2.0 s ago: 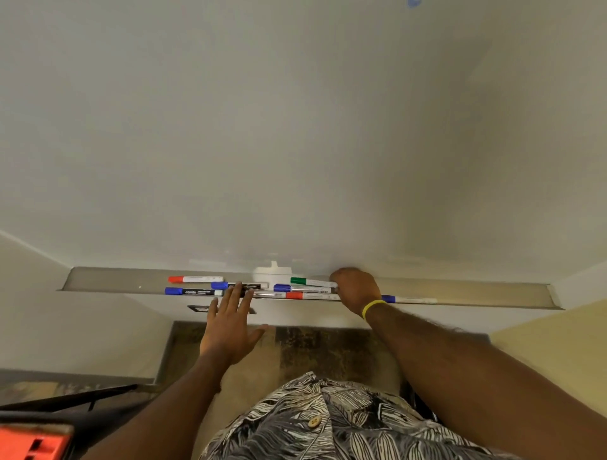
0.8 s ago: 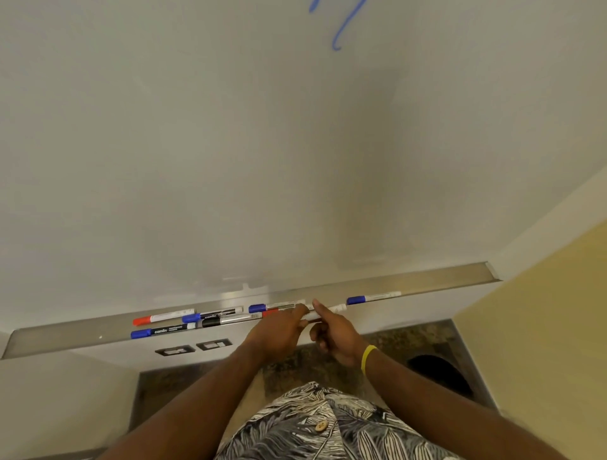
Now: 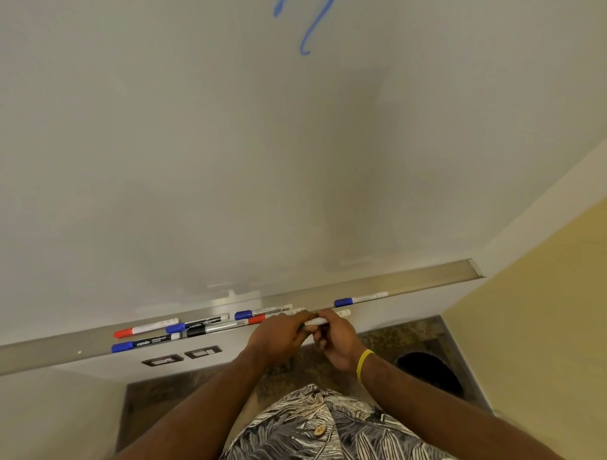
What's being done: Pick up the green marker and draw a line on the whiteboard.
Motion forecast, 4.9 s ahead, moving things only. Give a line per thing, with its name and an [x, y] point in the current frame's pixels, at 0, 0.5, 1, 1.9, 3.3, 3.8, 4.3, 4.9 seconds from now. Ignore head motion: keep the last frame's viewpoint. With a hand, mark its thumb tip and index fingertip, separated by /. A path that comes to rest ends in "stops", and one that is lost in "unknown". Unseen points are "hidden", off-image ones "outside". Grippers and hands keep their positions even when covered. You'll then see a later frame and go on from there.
green whiteboard marker: [325, 319] [340, 311] [334, 284] outside outside [304, 49] [322, 145] [339, 263]
left hand: [314, 323]/[315, 310] [262, 311]/[271, 291] [270, 301]/[271, 280] [184, 22]/outside [181, 29]/outside [180, 35]/outside [225, 146]/[174, 76] [262, 289]/[259, 272]
right hand: [317, 310]/[307, 319] [338, 303]/[325, 308] [326, 279]/[313, 279] outside outside [283, 27]/[279, 7] [310, 138]/[298, 132] [329, 259]/[320, 259]

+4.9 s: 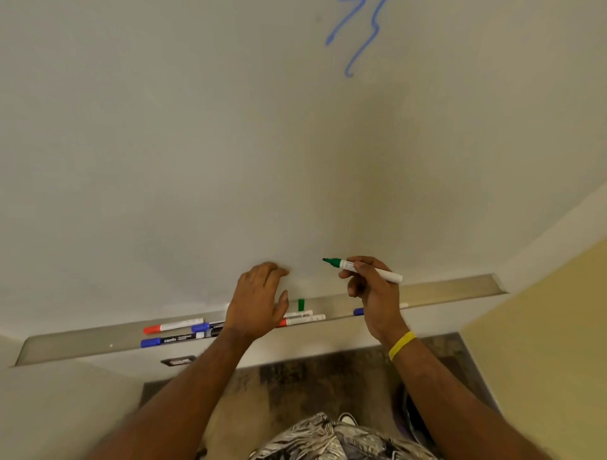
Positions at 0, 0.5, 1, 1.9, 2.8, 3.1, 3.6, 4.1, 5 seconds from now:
green whiteboard marker: [364, 270] [375, 313] [406, 331] [372, 317] [375, 307] [384, 308] [396, 367] [485, 388] hidden
green marker cap: [301, 304] [300, 303] [301, 301] [326, 312] [352, 308] [360, 309] [386, 358] [479, 377] hidden
left hand: [286, 293]/[284, 277] [296, 300]/[288, 307] [305, 302]/[296, 309] [326, 318]/[327, 308] [343, 308]/[350, 311] [350, 309]/[358, 308] [379, 353]/[382, 348] [399, 366]/[396, 358] [379, 371]/[363, 337]
right hand: [355, 266]/[346, 266] [365, 307]/[358, 307] [398, 325]/[390, 324] [363, 311]/[355, 312] [366, 298]/[355, 305] [370, 303]/[362, 326] [390, 363]/[394, 361] [488, 384]/[496, 378] [430, 389]/[442, 358]

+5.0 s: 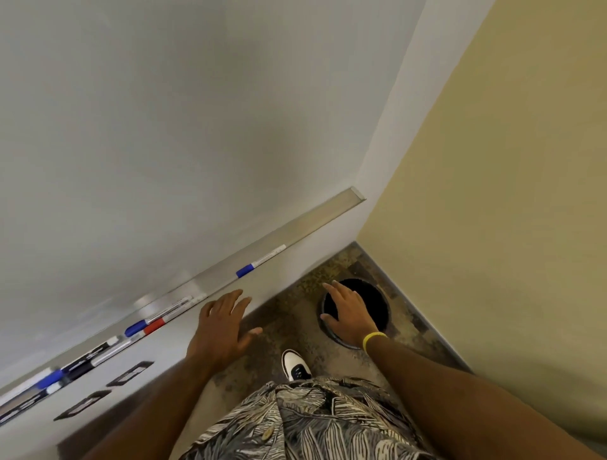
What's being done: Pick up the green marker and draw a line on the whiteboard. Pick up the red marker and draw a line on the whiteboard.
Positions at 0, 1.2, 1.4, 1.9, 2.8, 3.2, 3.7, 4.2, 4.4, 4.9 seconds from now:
red whiteboard marker: [172, 315] [172, 315] [171, 316] [174, 315] [186, 331] [220, 322] [234, 305] [235, 292] [222, 285] [116, 217]
red marker cap: [154, 325] [154, 325] [152, 326] [154, 326] [161, 342] [176, 345] [166, 311] [168, 311] [157, 316] [157, 316]
left hand: [260, 327]/[247, 297] [127, 369]/[97, 342] [121, 365]/[90, 339] [125, 354]/[97, 333] [166, 341]/[170, 336] [178, 347]/[181, 342] [173, 303]/[177, 305] [177, 301]/[175, 301] [169, 299]/[164, 290] outside
right hand: [320, 311]/[324, 280] [166, 322]/[161, 302] [162, 320]/[163, 309] [167, 324]/[169, 306] [178, 340]/[176, 332] [207, 328]/[216, 324] [223, 307]/[220, 297] [221, 295]/[219, 282] [204, 288]/[201, 275] [99, 218]/[76, 203]

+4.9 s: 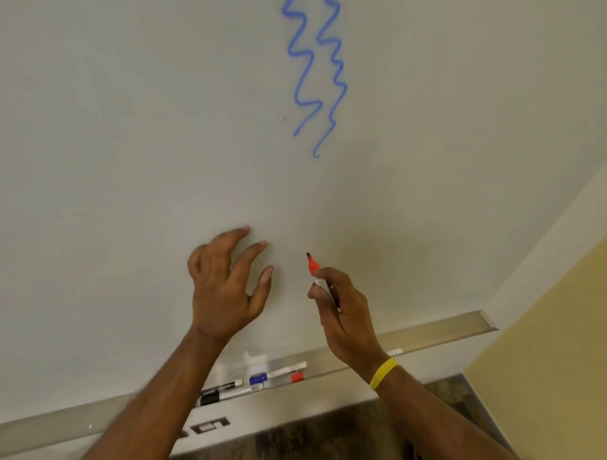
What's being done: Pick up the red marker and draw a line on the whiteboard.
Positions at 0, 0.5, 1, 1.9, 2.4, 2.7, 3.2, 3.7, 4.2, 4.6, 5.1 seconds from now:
red whiteboard marker: [324, 287] [298, 184] [296, 41] [327, 181] [303, 150] [277, 56] [290, 123] [303, 184] [348, 259] [375, 300] [379, 352]
left hand: [266, 264]/[257, 242] [209, 77]/[176, 5] [211, 82]/[173, 5] [207, 90]/[175, 21] [210, 96]/[173, 24] [211, 100]/[174, 27] [210, 109]/[175, 41] [220, 170]/[189, 111] [244, 225]/[219, 177] [292, 320]/[287, 286] [297, 378]/[301, 368]
right hand: [318, 286]/[313, 273] [299, 177]/[295, 137] [266, 15]/[254, 4] [304, 163]/[293, 156] [276, 131]/[258, 109] [249, 39]/outside [266, 116]/[258, 65] [282, 177]/[274, 139] [330, 244]/[322, 217] [354, 294]/[347, 290] [361, 349]/[355, 350]

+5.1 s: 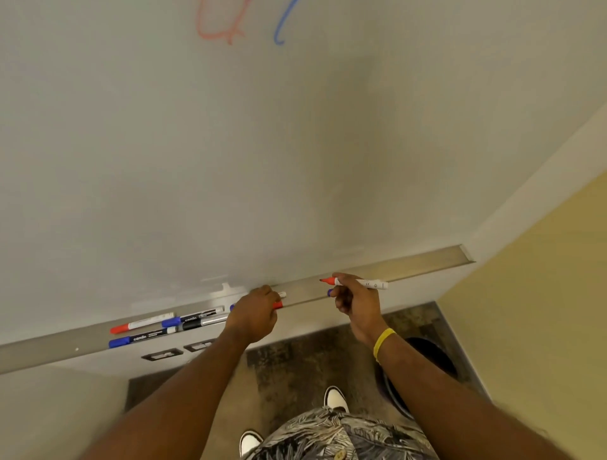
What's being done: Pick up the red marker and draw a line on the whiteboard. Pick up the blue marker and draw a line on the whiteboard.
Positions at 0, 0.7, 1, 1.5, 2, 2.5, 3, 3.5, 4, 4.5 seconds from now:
red whiteboard marker: [356, 283] [356, 293] [356, 293] [340, 292] [339, 291] [330, 295] [303, 298] [304, 296] [299, 299] [299, 299]
red marker cap: [278, 304] [280, 304] [281, 304] [300, 302] [316, 299] [308, 303] [283, 301] stops
blue whiteboard marker: [276, 296] [276, 296] [276, 296] [276, 296] [276, 296] [276, 296] [271, 295] [266, 293] [263, 293] [261, 286]
left hand: [275, 307]/[280, 298] [281, 303]/[283, 302] [281, 304]/[283, 303] [301, 304]/[302, 299] [314, 298]/[315, 296] [306, 303]/[307, 301] [284, 300]/[283, 296] [278, 301]/[280, 297] [249, 301]/[254, 301] [253, 298]/[256, 297]
right hand: [338, 280]/[332, 281] [340, 292]/[334, 295] [342, 292]/[336, 295] [328, 292]/[323, 298] [327, 290]/[320, 298] [331, 303]/[327, 312] [342, 325]/[343, 331] [344, 330]/[345, 335] [333, 330]/[335, 335] [328, 324]/[329, 326]

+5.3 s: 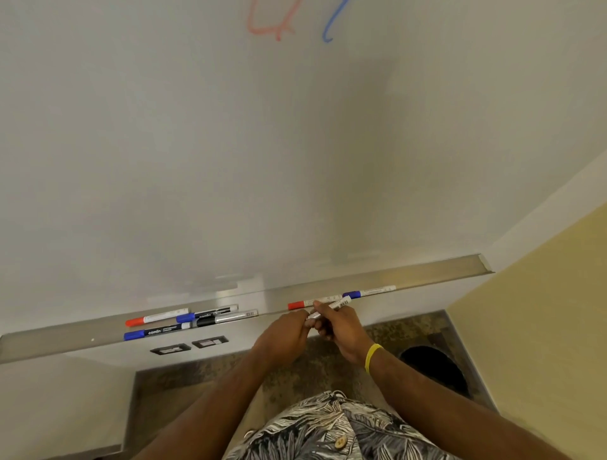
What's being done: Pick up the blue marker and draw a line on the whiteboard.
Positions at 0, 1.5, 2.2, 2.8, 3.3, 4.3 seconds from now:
blue whiteboard marker: [324, 310] [349, 297] [346, 234] outside outside [252, 2]
left hand: [311, 319]/[314, 322] [277, 302]/[280, 302] [251, 228]/[253, 209] outside outside outside
right hand: [316, 303]/[310, 319] [343, 289]/[336, 296] [341, 229]/[330, 230] outside outside [228, 17]/outside

